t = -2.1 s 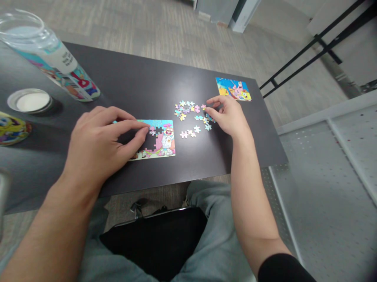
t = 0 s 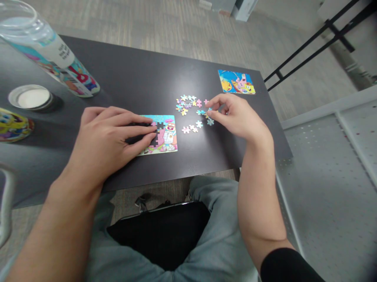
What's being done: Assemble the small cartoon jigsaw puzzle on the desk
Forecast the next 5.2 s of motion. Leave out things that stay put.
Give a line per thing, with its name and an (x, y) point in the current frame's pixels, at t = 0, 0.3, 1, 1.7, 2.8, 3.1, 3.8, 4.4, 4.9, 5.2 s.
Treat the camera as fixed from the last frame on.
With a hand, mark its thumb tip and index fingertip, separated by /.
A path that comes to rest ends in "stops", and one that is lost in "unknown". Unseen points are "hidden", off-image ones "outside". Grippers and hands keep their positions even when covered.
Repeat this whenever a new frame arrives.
light blue puzzle piece: (199, 124) (199, 124) (199, 124) (198, 124) (158, 127) (159, 126) (162, 124) stops
left hand: (149, 131)/(157, 133) (150, 132)/(156, 133) (143, 120)/(145, 127) (143, 122)/(147, 126) (150, 133)/(159, 136) (151, 133)/(161, 135) (153, 134)/(164, 135) (154, 135)/(166, 134) (156, 137)/(167, 136) (157, 138)/(167, 135)
right hand: (208, 115)/(205, 110) (210, 112)/(205, 106) (214, 112)/(211, 109) (202, 129)/(200, 125) (157, 128)/(159, 127) (161, 127)/(161, 126) (161, 126)/(165, 122) stops

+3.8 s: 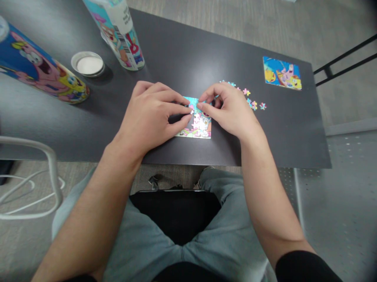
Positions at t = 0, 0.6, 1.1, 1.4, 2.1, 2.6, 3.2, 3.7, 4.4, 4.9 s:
left hand: (191, 114)/(199, 118) (191, 115)/(201, 117) (194, 118)/(202, 119) (193, 119)/(202, 118) (194, 118)/(194, 112) (192, 115)/(197, 115) (199, 127)/(200, 120) (196, 124)/(201, 119) (182, 107)/(185, 97) (181, 104)/(176, 89)
right hand: (194, 109)/(200, 105) (193, 107)/(199, 104) (193, 108)/(200, 104) (192, 108)/(200, 104) (193, 112)/(197, 106) (198, 93)/(204, 97) (236, 88)/(237, 86) (226, 96)/(226, 91) (220, 105)/(221, 99) (219, 105)/(222, 99)

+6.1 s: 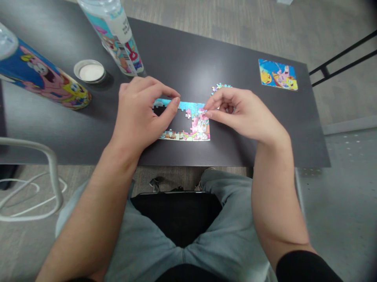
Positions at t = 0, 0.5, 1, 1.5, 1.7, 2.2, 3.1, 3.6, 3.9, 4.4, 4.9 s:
pink and white puzzle piece: (203, 113) (190, 112) stops
pink puzzle piece: (235, 93) (235, 93) (235, 93) (235, 93) (235, 93) (235, 93) (236, 88) (187, 123) (188, 126) (188, 122) (189, 120)
left hand: (175, 97)/(178, 101) (185, 112)/(187, 107) (189, 118)/(193, 114) (189, 114)/(187, 108) (190, 114)/(188, 107) (181, 106)/(184, 104) (181, 106)/(183, 104) (178, 103)/(181, 103) (178, 104)/(181, 103) (182, 106)/(183, 106) (190, 124)/(192, 113)
right hand: (202, 116)/(205, 114) (194, 117)/(191, 112) (192, 116)/(193, 116) (196, 118)/(193, 115) (192, 122)/(193, 117) (241, 95)/(242, 88) (230, 92)/(234, 83) (182, 129)/(190, 124) (184, 132)/(189, 128) (191, 125)/(191, 122) (190, 122)/(192, 121)

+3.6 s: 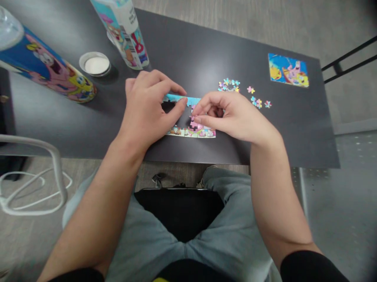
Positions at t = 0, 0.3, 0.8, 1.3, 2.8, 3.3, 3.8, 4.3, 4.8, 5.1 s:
pink and yellow puzzle piece: (251, 90) (251, 90) (251, 90) (251, 90) (247, 90) (242, 86) (191, 114) (186, 125) stops
left hand: (184, 97)/(187, 99) (184, 98)/(186, 98) (188, 101)/(188, 101) (195, 120)/(197, 109) (189, 110)/(195, 98) (188, 107)/(190, 95) (182, 91)/(180, 91) (182, 102)/(181, 98) (185, 107)/(185, 102) (189, 115)/(188, 104)
right hand: (187, 125)/(195, 120) (189, 127)/(194, 124) (196, 121)/(197, 118) (195, 118)/(197, 116) (246, 93)/(249, 91) (231, 90)/(236, 87) (185, 121)/(192, 111) (189, 127)/(193, 125) (190, 103)/(204, 104) (245, 73)/(251, 81)

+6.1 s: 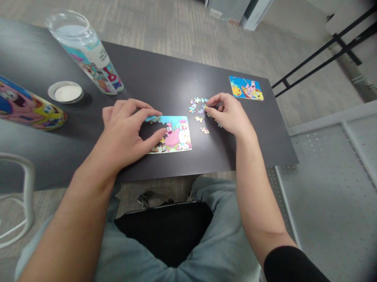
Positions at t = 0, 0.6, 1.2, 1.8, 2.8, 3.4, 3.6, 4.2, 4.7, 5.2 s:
yellow and red puzzle piece: (205, 130) (205, 130) (205, 130) (205, 130) (204, 132) (201, 135) (194, 131) (163, 133) (157, 142) (159, 142)
left hand: (165, 128)/(164, 120) (158, 124)/(162, 117) (157, 123)/(162, 118) (158, 124)/(162, 118) (158, 133)/(161, 116) (161, 130)/(161, 118) (161, 131)/(161, 117) (157, 123)/(157, 115) (155, 141)/(157, 123) (162, 152)/(162, 127)
right hand: (208, 111)/(208, 107) (200, 125)/(201, 121) (203, 120)/(196, 117) (200, 117)/(200, 114) (206, 135)/(208, 133) (199, 140)/(203, 137) (189, 136)/(196, 134) (161, 136)/(163, 132) (158, 144)/(159, 144) (158, 143)/(160, 143)

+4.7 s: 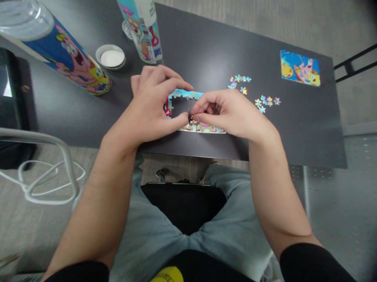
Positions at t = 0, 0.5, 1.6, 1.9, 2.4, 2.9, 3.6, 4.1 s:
yellow and blue puzzle piece: (244, 90) (244, 90) (244, 90) (244, 90) (244, 90) (241, 90) (203, 103) (186, 118)
left hand: (190, 116)/(192, 97) (194, 129)/(197, 103) (197, 113)/(191, 95) (190, 101)/(192, 91) (186, 99)/(190, 88) (194, 93)/(186, 89) (190, 92)/(185, 83) (186, 88)/(181, 84)
right hand: (192, 120)/(193, 120) (191, 119)/(193, 120) (231, 104)/(231, 99) (231, 107)/(233, 104) (241, 93)/(241, 90) (240, 96)/(245, 93) (207, 103)/(203, 100) (183, 121)/(188, 120)

